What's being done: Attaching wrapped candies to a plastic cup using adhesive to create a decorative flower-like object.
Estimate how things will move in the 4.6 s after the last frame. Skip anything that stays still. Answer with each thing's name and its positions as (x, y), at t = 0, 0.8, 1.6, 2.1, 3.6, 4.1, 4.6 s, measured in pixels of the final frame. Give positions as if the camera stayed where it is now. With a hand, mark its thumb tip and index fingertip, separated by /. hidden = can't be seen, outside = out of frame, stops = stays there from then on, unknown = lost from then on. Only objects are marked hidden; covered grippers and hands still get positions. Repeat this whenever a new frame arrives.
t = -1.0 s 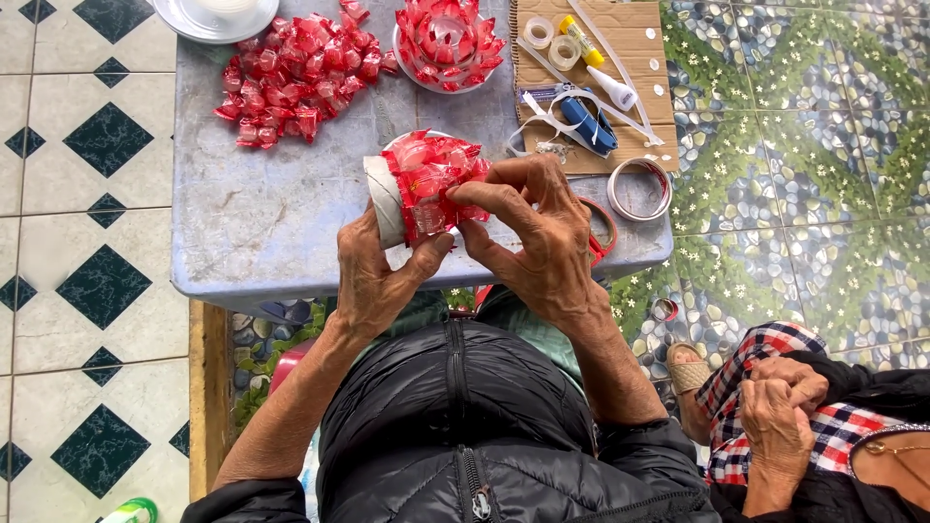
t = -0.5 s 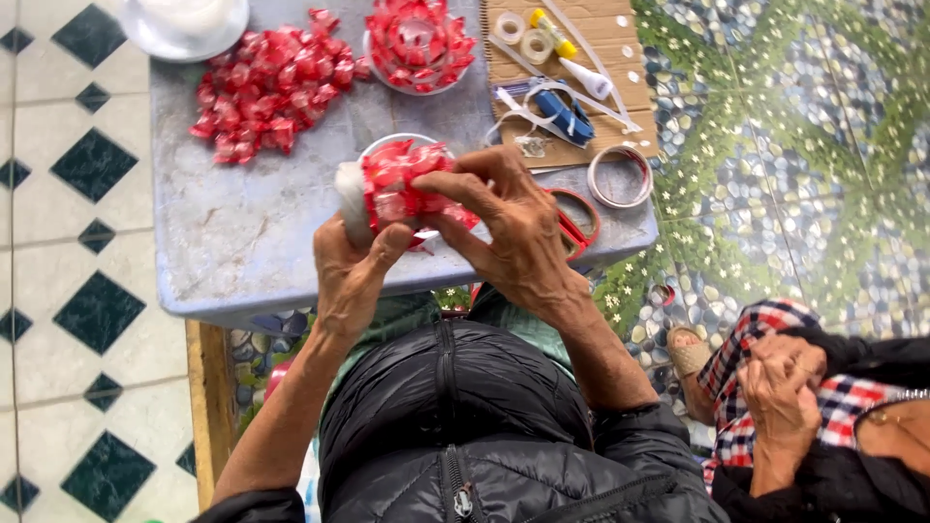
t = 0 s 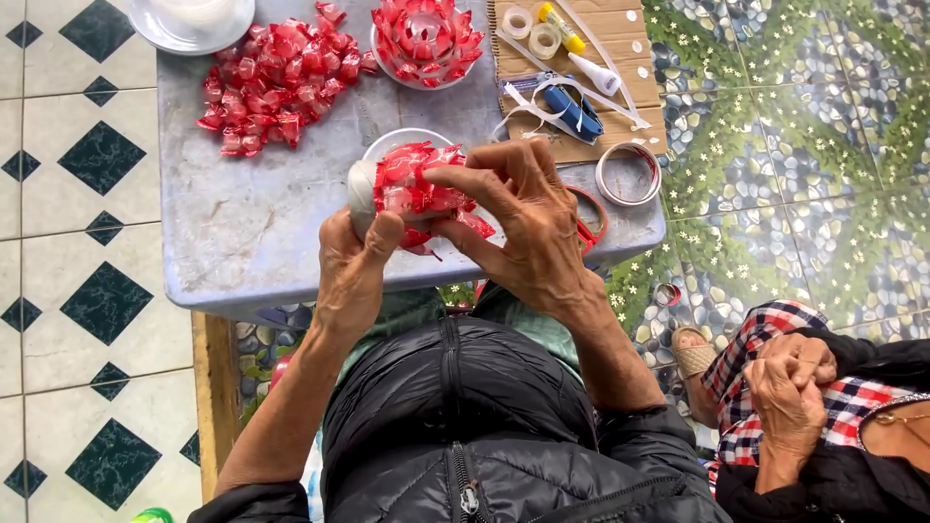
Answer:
plastic cup decorated with red candy petals, with an exposed white base: (414, 193) (421, 202) (426, 228) (410, 218) (407, 213) (405, 212) (417, 215)
left hand: (405, 214)/(430, 216) (413, 230)/(420, 225) (402, 226)/(424, 244) (344, 221)/(383, 208) (350, 214)/(377, 199) (352, 220)/(376, 196) (367, 223)/(395, 215)
right hand: (434, 219)/(428, 172) (429, 226)/(426, 192) (434, 253)/(432, 207) (499, 259)/(499, 249) (461, 286)/(471, 258) (460, 287)/(470, 257) (459, 287)/(474, 265)

